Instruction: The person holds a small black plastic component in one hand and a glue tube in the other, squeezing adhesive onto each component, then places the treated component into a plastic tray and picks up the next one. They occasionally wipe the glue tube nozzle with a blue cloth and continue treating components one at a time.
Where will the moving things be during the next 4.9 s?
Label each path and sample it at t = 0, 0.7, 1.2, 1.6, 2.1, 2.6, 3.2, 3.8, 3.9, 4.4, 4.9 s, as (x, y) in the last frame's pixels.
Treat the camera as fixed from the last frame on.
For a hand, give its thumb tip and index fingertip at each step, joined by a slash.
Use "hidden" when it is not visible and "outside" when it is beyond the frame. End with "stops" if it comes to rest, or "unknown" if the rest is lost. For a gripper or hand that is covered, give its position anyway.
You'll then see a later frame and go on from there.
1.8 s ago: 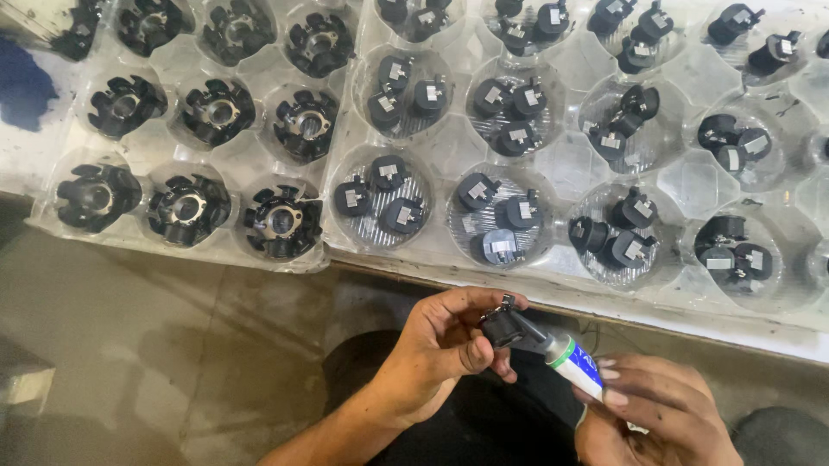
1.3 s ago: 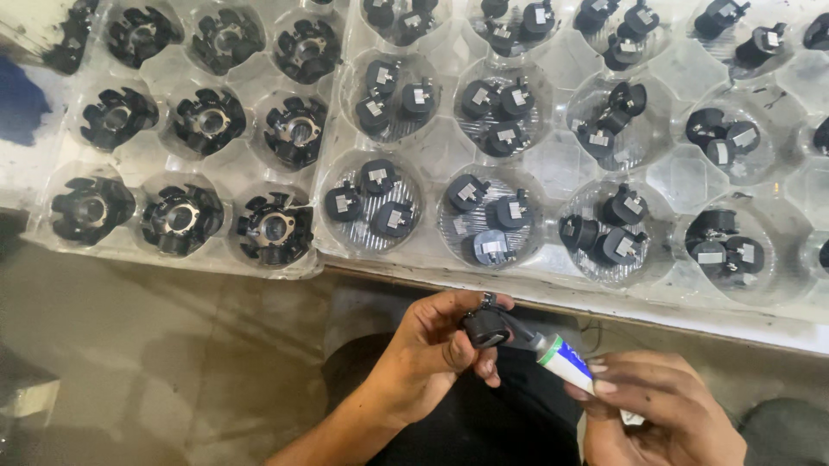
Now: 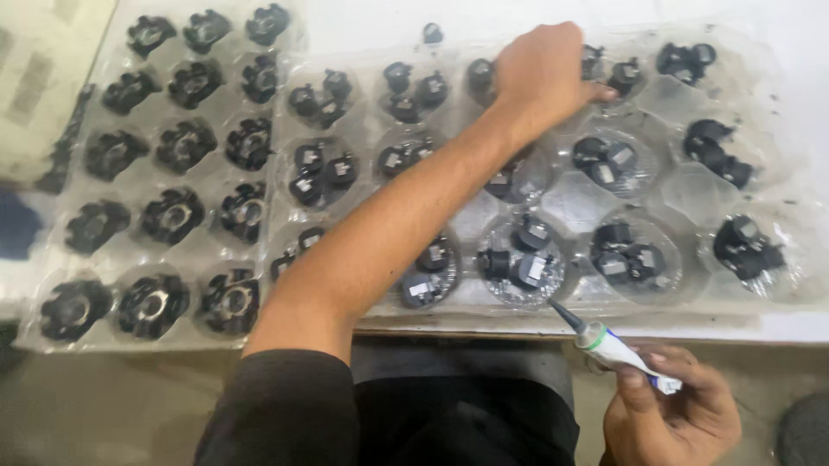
glue tube: (611, 348) (414, 308) (306, 329) (221, 320) (56, 321) (68, 363) (109, 384) (100, 407) (109, 397) (122, 394) (90, 411)
blue cloth: (16, 225) (16, 225) outside outside (42, 320) (8, 340) (10, 361) (2, 373) (10, 373) (8, 377) (26, 371)
left hand: (613, 99)/(564, 67) outside outside outside (34, 351)/(1, 334) (21, 368)/(8, 355) (23, 392)/(28, 372) (29, 403)/(26, 385) (47, 400)/(38, 383) (57, 397)/(51, 387) (52, 398)/(72, 362)
right hand: (635, 369)/(655, 379) (409, 281)/(419, 272) (309, 303)/(312, 289) (232, 308)/(231, 289) (73, 324)/(80, 301) (75, 372)/(84, 347) (117, 406)/(129, 392) (109, 418)/(123, 408) (109, 409)/(125, 404) (123, 388)/(152, 394) (103, 426)/(78, 430)

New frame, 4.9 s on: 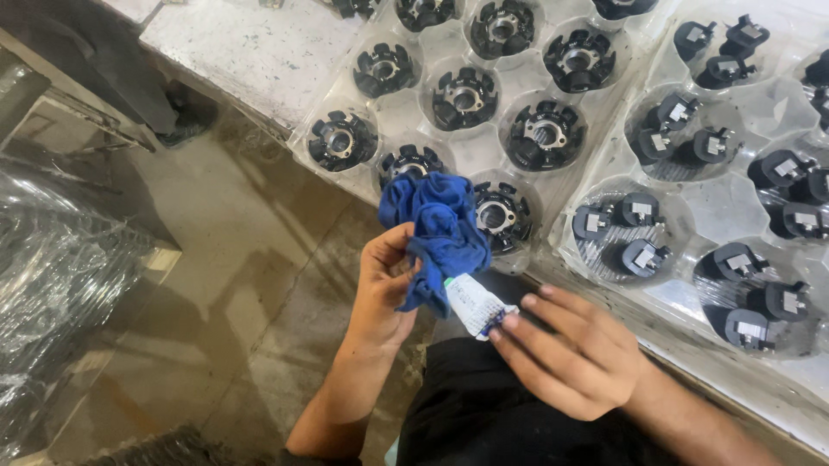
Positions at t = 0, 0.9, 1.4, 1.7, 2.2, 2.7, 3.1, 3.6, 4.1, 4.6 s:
glue tube: (471, 302) (523, 319) (535, 314) (536, 317) (506, 311) (622, 309) (810, 408) outside outside outside
blue cloth: (435, 233) (450, 258) (454, 270) (451, 268) (449, 262) outside (267, 9) stops
left hand: (424, 263)/(430, 233) (474, 304)/(466, 287) (478, 326)/(483, 304) (469, 314)/(468, 297) (437, 293)/(435, 270) outside (484, 54)/outside outside outside outside
right hand: (503, 332)/(498, 328) (562, 339)/(524, 302) (541, 329)/(529, 301) (527, 334)/(548, 297) (517, 322)/(526, 298) (641, 335)/(635, 287) outside/(827, 385) outside outside outside

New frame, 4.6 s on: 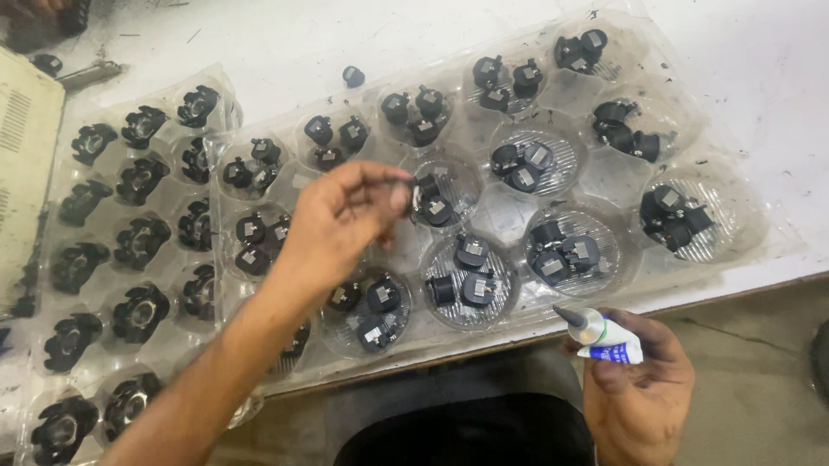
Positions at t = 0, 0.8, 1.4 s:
glue tube: (600, 334) (483, 371) (478, 369)
small black plastic component: (400, 197) (389, 347) (392, 347)
left hand: (398, 204)/(402, 189) (397, 355)/(374, 322) (395, 359)/(370, 324)
right hand: (606, 368)/(620, 326) (494, 388)/(503, 364) (493, 390)/(492, 368)

